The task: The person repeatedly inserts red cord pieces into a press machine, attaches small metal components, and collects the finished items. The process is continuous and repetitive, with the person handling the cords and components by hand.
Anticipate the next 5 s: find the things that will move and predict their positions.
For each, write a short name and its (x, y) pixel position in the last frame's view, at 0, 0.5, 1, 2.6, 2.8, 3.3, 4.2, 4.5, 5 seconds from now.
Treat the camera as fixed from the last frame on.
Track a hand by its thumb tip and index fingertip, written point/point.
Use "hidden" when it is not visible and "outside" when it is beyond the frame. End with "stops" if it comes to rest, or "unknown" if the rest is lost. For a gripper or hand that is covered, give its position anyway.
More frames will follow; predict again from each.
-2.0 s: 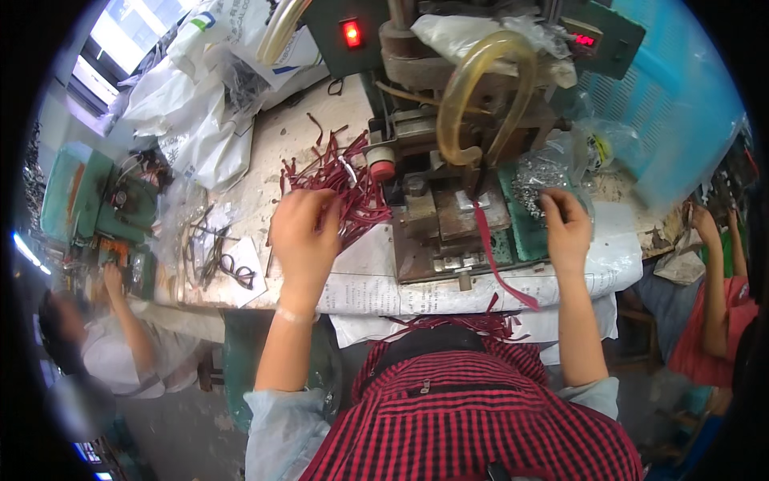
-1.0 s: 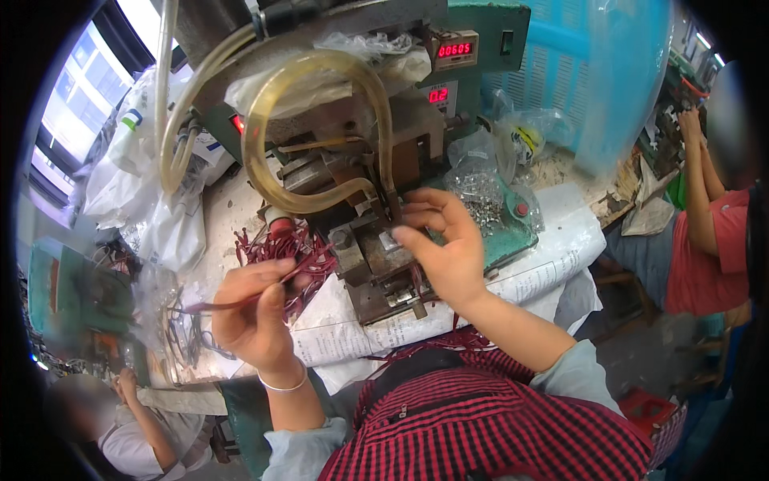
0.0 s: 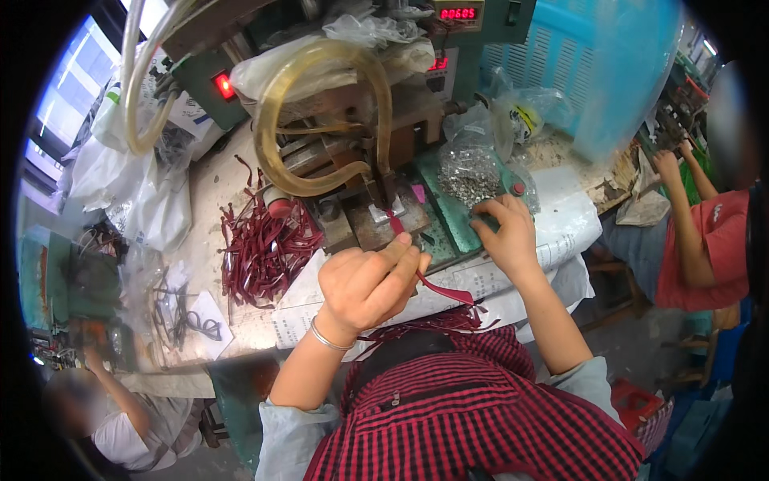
left hand: (418, 256)/(418, 252) (240, 271)/(235, 263) (265, 245)/(270, 241) (432, 264)/(426, 261) (427, 279)/(428, 265) (280, 224)/(273, 220) (271, 218)/(268, 210) (243, 226)/(241, 218) (218, 194)/(247, 172)
right hand: (479, 225)/(482, 215) (494, 208)/(494, 202) (484, 209)/(487, 203) (504, 200)/(506, 187) (491, 213)/(496, 209) (462, 192)/(462, 184) (401, 201)/(418, 165) (382, 212)/(406, 156) (388, 207)/(405, 156)

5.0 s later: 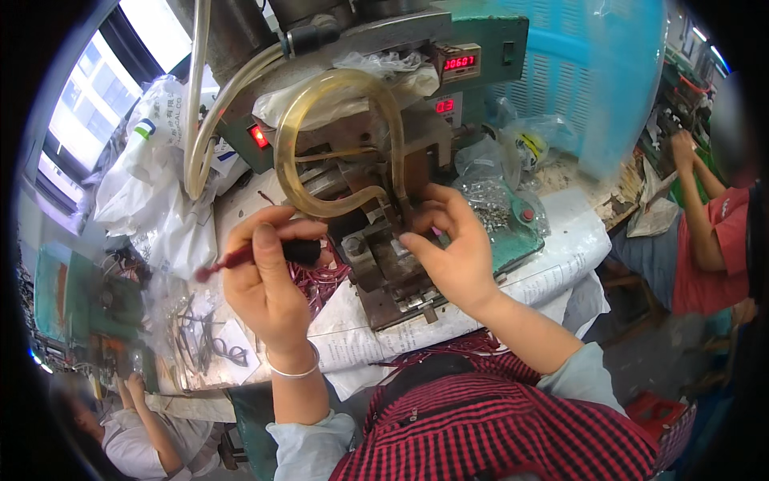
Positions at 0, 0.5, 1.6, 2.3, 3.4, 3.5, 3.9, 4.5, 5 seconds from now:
red cord piece: (238, 257) (435, 293) hidden (417, 288) hidden hidden hidden hidden hidden
red cord piece: hidden hidden hidden hidden hidden (265, 254) (437, 291) (434, 298) (433, 292)
left hand: (259, 234)/(283, 214) (421, 261)/(446, 276) (290, 264)/(285, 256) (276, 253)/(271, 248) (332, 261)/(325, 262) (311, 246)/(308, 252) (443, 282)/(440, 277) (428, 298)/(429, 286) (281, 267)/(271, 258)
right hand: (406, 241)/(418, 194) (491, 240)/(487, 227) (478, 227)/(479, 214) (497, 249)/(498, 241) (439, 268)/(418, 207) (443, 250)/(419, 197) (488, 244)/(479, 231) (484, 246)/(489, 242) (493, 232)/(495, 225)

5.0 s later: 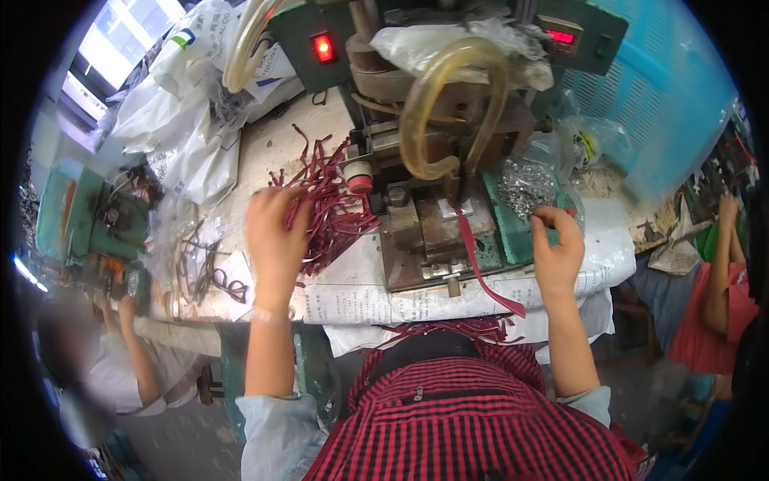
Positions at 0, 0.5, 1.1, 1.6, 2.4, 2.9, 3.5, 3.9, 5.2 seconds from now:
red cord piece: hidden hidden (293, 185) (474, 267) (475, 269) (475, 269) (475, 269) hidden hidden
red cord piece: hidden hidden hidden hidden hidden hidden hidden (295, 182) (474, 268)
left hand: (304, 206)/(295, 194) (313, 190)/(311, 190) (317, 183)/(319, 181) (477, 267)/(480, 261) (355, 289)/(349, 277) (317, 211)/(310, 215) (314, 225)/(318, 229) (320, 175)/(327, 173) (478, 394)/(502, 388)
right hand: (535, 220)/(539, 213) (536, 240)/(537, 230) (453, 204)/(474, 165) (523, 234)/(520, 219) (543, 232)/(546, 226) (562, 241)/(561, 232) (473, 200)/(488, 185) (443, 205)/(475, 174) (527, 239)/(531, 232)

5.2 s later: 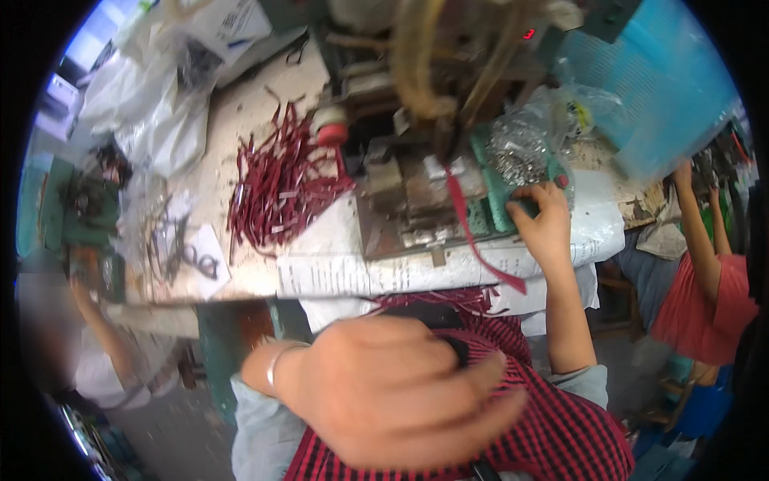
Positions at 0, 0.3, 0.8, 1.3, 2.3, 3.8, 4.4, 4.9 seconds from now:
red cord piece: hidden hidden hidden (260, 181) (463, 237) hidden hidden hidden
red cord piece: hidden hidden hidden hidden hidden (299, 284) (466, 242) (466, 242)
left hand: (474, 387)/(502, 382) (329, 384)/(348, 408) (302, 180)/(304, 173) (278, 174)/(282, 169) (451, 261)/(462, 242) (338, 221)/(328, 201) (465, 229)/(465, 224) (361, 323)/(355, 319)
right hand: (517, 206)/(520, 199) (533, 188)/(534, 184) (538, 207)/(540, 197) (451, 158)/(472, 123) (523, 199)/(529, 198) (444, 174)/(466, 120) (531, 195)/(533, 185) (529, 174)/(527, 163)

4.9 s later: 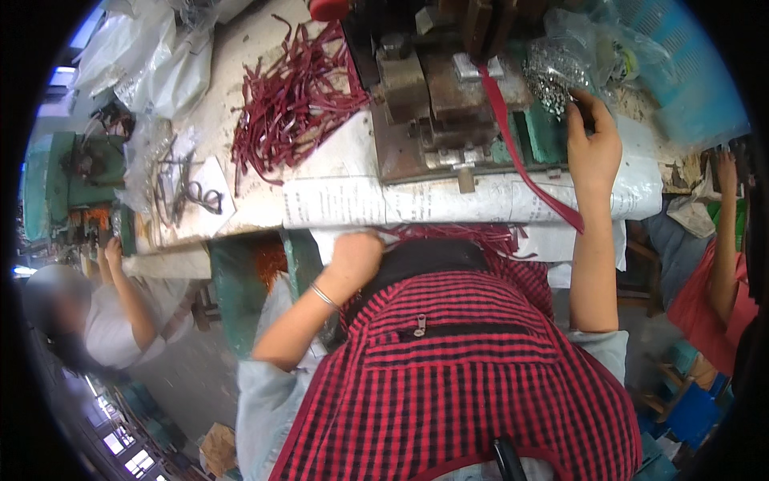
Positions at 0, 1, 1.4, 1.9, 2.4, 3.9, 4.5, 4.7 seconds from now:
red cord piece: hidden hidden (218, 40) (491, 161) (506, 159) hidden hidden hidden
red cord piece: hidden hidden hidden hidden hidden (464, 167) (497, 158) (500, 161)
left hand: (377, 255)/(370, 251) (299, 89)/(303, 84) (292, 27)/(306, 21) (493, 150)/(510, 139) (423, 238)/(448, 232) (476, 140)/(466, 125) (513, 141)/(513, 132) (485, 182)/(493, 156)
right hand: (574, 107)/(572, 95) (497, 60)/(507, 37) (490, 78)/(506, 19) (601, 111)/(601, 95) (564, 136)/(570, 134) (500, 87)/(518, 27) (555, 128)/(560, 124) (554, 122)/(559, 120)

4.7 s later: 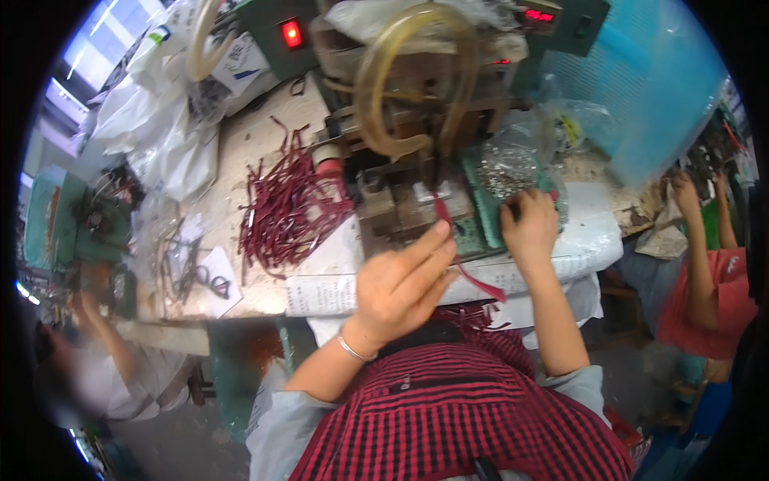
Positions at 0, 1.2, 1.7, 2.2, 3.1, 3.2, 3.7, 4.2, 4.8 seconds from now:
red cord piece: hidden hidden (436, 262) (455, 256) (454, 251) (454, 251) (454, 251) hidden hidden
red cord piece: hidden hidden hidden hidden hidden hidden hidden (442, 268) (452, 256)
left hand: (445, 274)/(446, 255) (317, 202)/(317, 201) (441, 255)/(438, 251) (457, 246)/(460, 244) (308, 187)/(304, 183) (300, 180)/(294, 180) (309, 194)/(310, 199) (448, 258)/(447, 253) (459, 244)/(460, 242)
right hand: (507, 208)/(511, 206) (452, 178)/(462, 156) (447, 214)/(457, 155) (519, 212)/(524, 206) (550, 228)/(554, 220) (557, 237)/(561, 229) (447, 181)/(463, 154) (492, 196)/(487, 167) (520, 215)/(524, 211)

